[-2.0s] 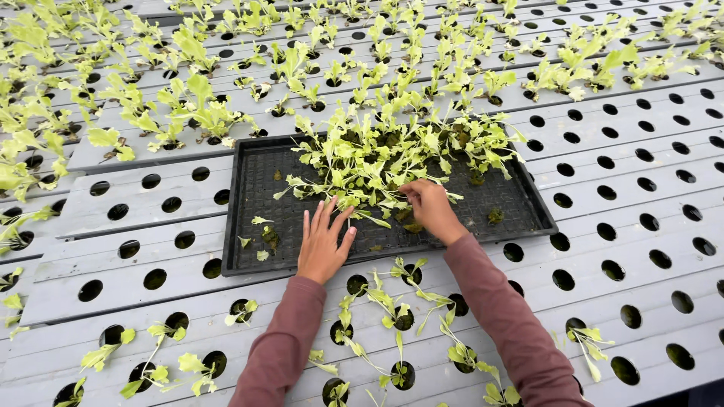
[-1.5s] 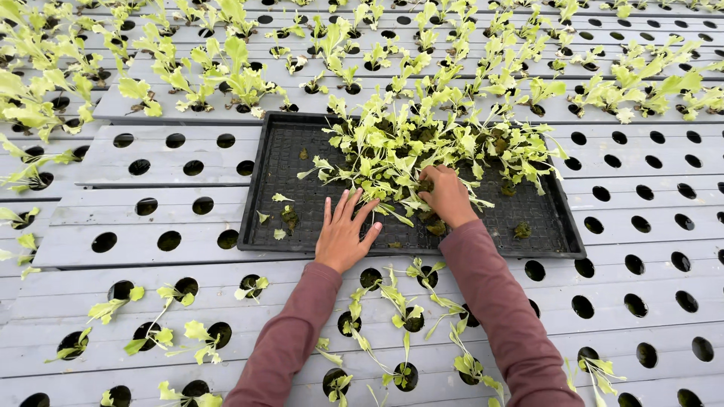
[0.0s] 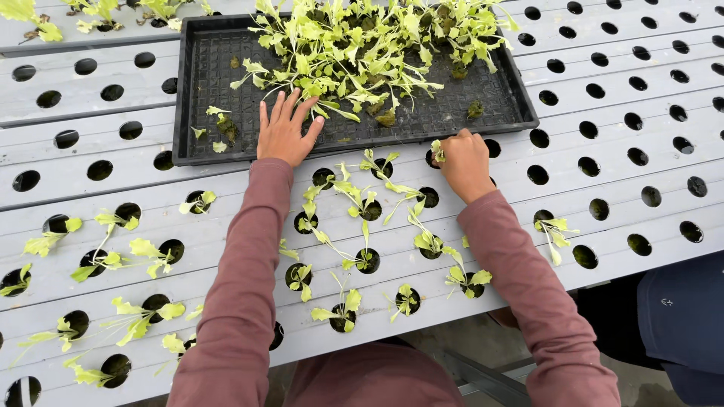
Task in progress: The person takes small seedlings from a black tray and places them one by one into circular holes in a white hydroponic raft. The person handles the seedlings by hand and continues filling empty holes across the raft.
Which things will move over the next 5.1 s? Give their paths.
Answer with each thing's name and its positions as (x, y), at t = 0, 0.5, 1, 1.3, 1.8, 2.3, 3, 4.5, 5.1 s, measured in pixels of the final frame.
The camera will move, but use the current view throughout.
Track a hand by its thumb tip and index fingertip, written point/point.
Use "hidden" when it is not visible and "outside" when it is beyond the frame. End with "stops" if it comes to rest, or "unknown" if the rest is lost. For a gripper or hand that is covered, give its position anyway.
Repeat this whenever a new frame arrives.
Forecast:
small lettuce seedling: hidden hidden hidden (255, 75) (232, 16) (456, 106) (483, 187) hidden (477, 190)
left hand: (323, 118)/(317, 99) (323, 118)/(318, 97) (255, 93)/(262, 82) (220, 112)/(236, 100) (226, 99)/(239, 94) (256, 100)/(264, 92) (279, 111)/(283, 106) (303, 119)/(297, 106) (305, 121)/(299, 109)
right hand: (443, 160)/(446, 157) (459, 149)/(439, 147) (314, 67)/(294, 59) (261, 85)/(276, 73) (242, 41)/(246, 25) (455, 125)/(465, 107) (489, 196)/(486, 187) (373, 87)/(356, 80) (290, 57)/(303, 55)

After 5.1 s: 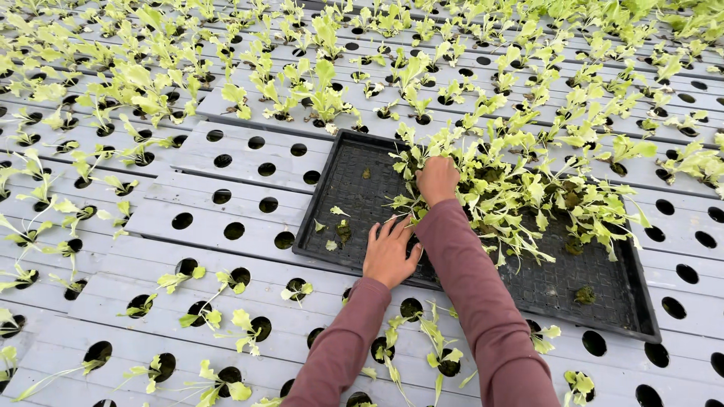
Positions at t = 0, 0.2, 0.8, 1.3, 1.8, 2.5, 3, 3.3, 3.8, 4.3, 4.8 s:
small lettuce seedling: hidden (412, 164) (489, 206) (635, 345) (606, 338) (592, 335) (593, 331) (597, 333) (602, 341) (586, 334) (589, 334)
left hand: (419, 245)/(415, 229) (417, 244)/(412, 228) (420, 244)/(417, 227) (418, 240)/(415, 224) (442, 253)/(424, 229) (469, 283)/(467, 276) (469, 284)/(467, 276) (466, 283)/(466, 276) stops
right hand: (418, 175)/(430, 177) (408, 176)/(422, 176) (473, 224)/(474, 201) (616, 352)/(626, 328) (595, 340)/(608, 329) (598, 343)/(607, 332) (595, 342)/(608, 344) (598, 340)/(604, 337) (610, 355)/(606, 338) (591, 343)/(590, 336) (587, 341)/(592, 337)

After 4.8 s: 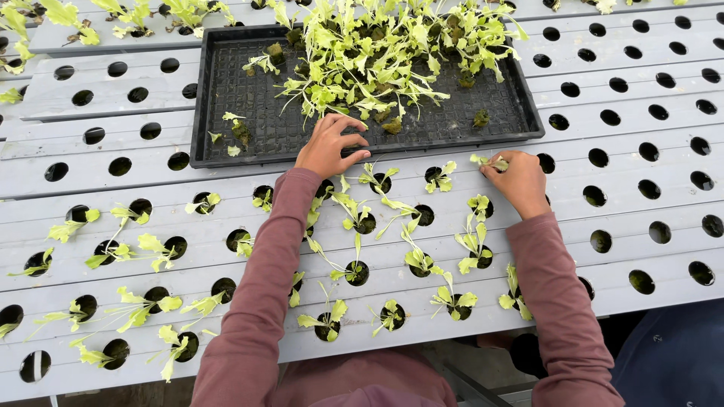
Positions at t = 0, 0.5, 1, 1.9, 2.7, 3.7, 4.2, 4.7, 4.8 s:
black plastic seedling tray: (364, 90) (364, 90) (364, 90) (364, 90) (364, 90) (364, 90) (364, 90) (378, 89) (400, 83)
small lettuce seedling: (267, 60) (267, 60) (267, 60) (262, 59) (414, 86) (526, 210) (431, 113) (436, 111) (426, 112)
small lettuce seedling: hidden hidden hidden hidden hidden (276, 14) (178, 80) (186, 110) (215, 109)
left hand: (367, 150)/(364, 145) (367, 152)/(364, 145) (368, 150)/(365, 145) (343, 142)/(348, 136) (301, 63)/(311, 54) (282, 31)/(265, 21) (194, 99)/(179, 86) (202, 115)/(196, 116) (231, 116)/(222, 113)
right hand: (488, 171)/(492, 166) (498, 180)/(498, 170) (511, 148)/(517, 131) (276, 59)/(262, 40) (409, 99)/(414, 85) (516, 228)/(533, 199) (423, 121)/(419, 121) (426, 111)/(422, 113) (414, 111)/(409, 115)

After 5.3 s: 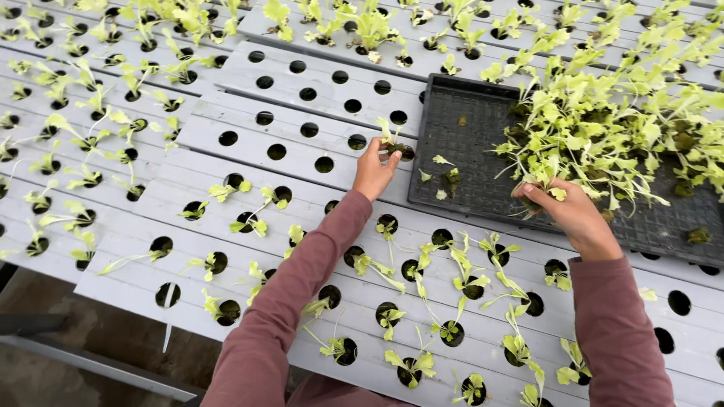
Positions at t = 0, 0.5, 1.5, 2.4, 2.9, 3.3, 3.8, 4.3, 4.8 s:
black plastic seedling tray: (577, 170) (581, 168) (561, 179) stops
small lettuce seedling: (536, 190) (618, 237) (591, 208) (282, 111) (266, 105) (264, 107) (260, 116) stops
small lettuce seedling: (391, 140) (408, 159) (346, 151) (231, 127) (243, 128) (250, 130) (247, 135) (230, 133) (230, 133)
left hand: (399, 153)/(391, 143) (409, 174)/(407, 170) (348, 166)/(348, 155) (231, 139)/(228, 131) (233, 141)/(236, 134) (234, 140)/(239, 136) (231, 146)/(236, 141) (184, 153)/(193, 147) (182, 204)/(194, 193)
right hand: (524, 185)/(516, 196) (630, 250)/(620, 234) (570, 205)/(561, 216) (278, 123)/(279, 120) (266, 120)/(266, 108) (271, 119)/(269, 106) (279, 116)/(275, 112) (275, 116)/(270, 113) (305, 98)/(300, 87)

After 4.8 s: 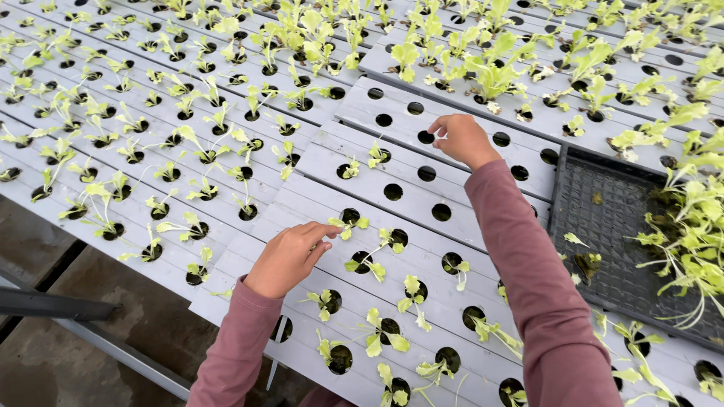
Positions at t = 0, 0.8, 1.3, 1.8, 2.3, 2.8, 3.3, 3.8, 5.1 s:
small lettuce seedling: hidden hidden hidden (675, 180) (612, 121) (409, 168) (393, 190) stops
left hand: (327, 244)/(338, 234) (534, 375)/(543, 352) (531, 374)/(540, 349) (494, 360)/(499, 336) (461, 351)/(471, 331) (342, 337)/(355, 320) (309, 315)/(324, 305) (313, 315)/(329, 307) (618, 278)/(612, 273)
right hand: (438, 146)/(433, 134) outside/(718, 256) (656, 214)/(655, 213) (638, 188)/(655, 195) (597, 142)/(593, 116) (393, 180)/(390, 172) (402, 195)/(397, 191) (394, 194)/(399, 194) (665, 224)/(683, 233)

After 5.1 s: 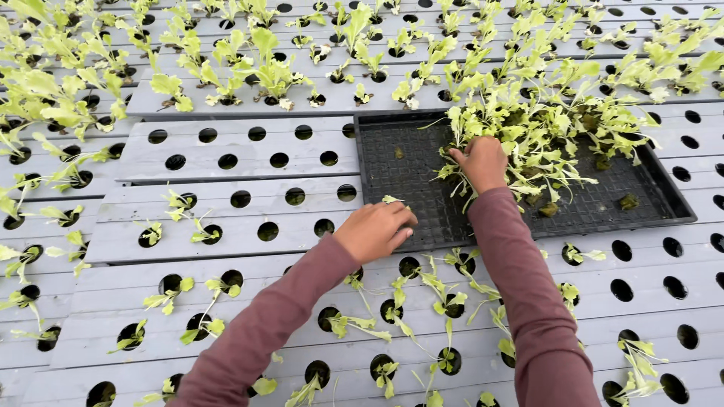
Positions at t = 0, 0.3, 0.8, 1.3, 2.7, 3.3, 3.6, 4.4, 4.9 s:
small lettuce seedling: (455, 158) (451, 153) (411, 158) (215, 190) (226, 191) (236, 197) stops
small lettuce seedling: hidden hidden hidden hidden hidden hidden (467, 167) (445, 182) (446, 217)
left hand: (409, 231)/(408, 227) (424, 204)/(425, 201) (427, 188)/(413, 162) (237, 212)/(220, 196) (116, 309)/(114, 280) (171, 299)/(180, 268) (281, 281)/(289, 254) (426, 236)/(433, 219) (435, 219)/(433, 202)
right hand: (451, 155)/(466, 156) (446, 156)/(465, 154) (417, 179)/(424, 164) (300, 205)/(294, 192) (249, 202)/(250, 196) (395, 164)/(388, 154) (470, 174)/(467, 169) (441, 191)/(446, 180) (441, 231)/(444, 192)

